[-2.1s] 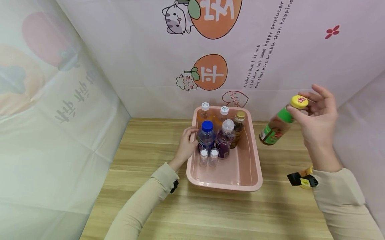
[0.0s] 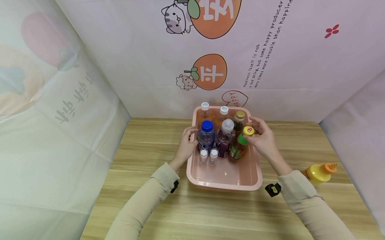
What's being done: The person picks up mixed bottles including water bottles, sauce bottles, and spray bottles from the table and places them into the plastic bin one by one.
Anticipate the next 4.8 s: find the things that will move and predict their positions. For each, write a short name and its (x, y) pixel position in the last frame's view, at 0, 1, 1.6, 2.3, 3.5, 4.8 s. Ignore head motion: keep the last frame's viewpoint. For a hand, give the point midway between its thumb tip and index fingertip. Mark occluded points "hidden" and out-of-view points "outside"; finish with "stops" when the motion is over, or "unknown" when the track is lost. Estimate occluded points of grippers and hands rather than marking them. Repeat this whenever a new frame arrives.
green-labeled sauce bottle with yellow cap: (240, 145) (238, 150) (237, 152) stops
right hand: (250, 127) (247, 132) (247, 134) (245, 134) (244, 134) (252, 133)

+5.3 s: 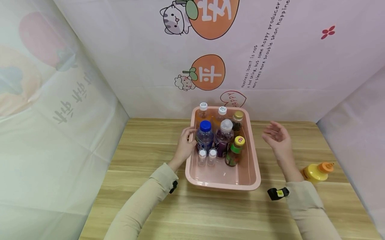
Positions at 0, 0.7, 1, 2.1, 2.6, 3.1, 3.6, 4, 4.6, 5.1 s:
yellow squeeze bottle with orange cap: (314, 173) (314, 173) (314, 173) (314, 173) (311, 174) (311, 174) (310, 174) (309, 173) (302, 167) (301, 156)
right hand: (270, 129) (307, 135) (323, 139) (330, 156) (324, 160) (323, 161) (325, 161) (326, 161) (319, 155) (319, 143)

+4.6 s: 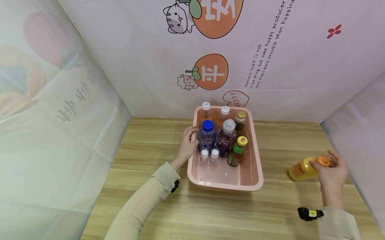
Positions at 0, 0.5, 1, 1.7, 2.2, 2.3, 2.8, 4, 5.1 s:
yellow squeeze bottle with orange cap: (306, 169) (306, 157) (298, 150) (279, 142) (259, 144) (254, 146) (239, 154) (226, 164) hidden
right hand: (323, 157) (324, 145) (316, 134) (292, 123) (266, 125) (260, 127) (241, 140) (227, 153) unknown

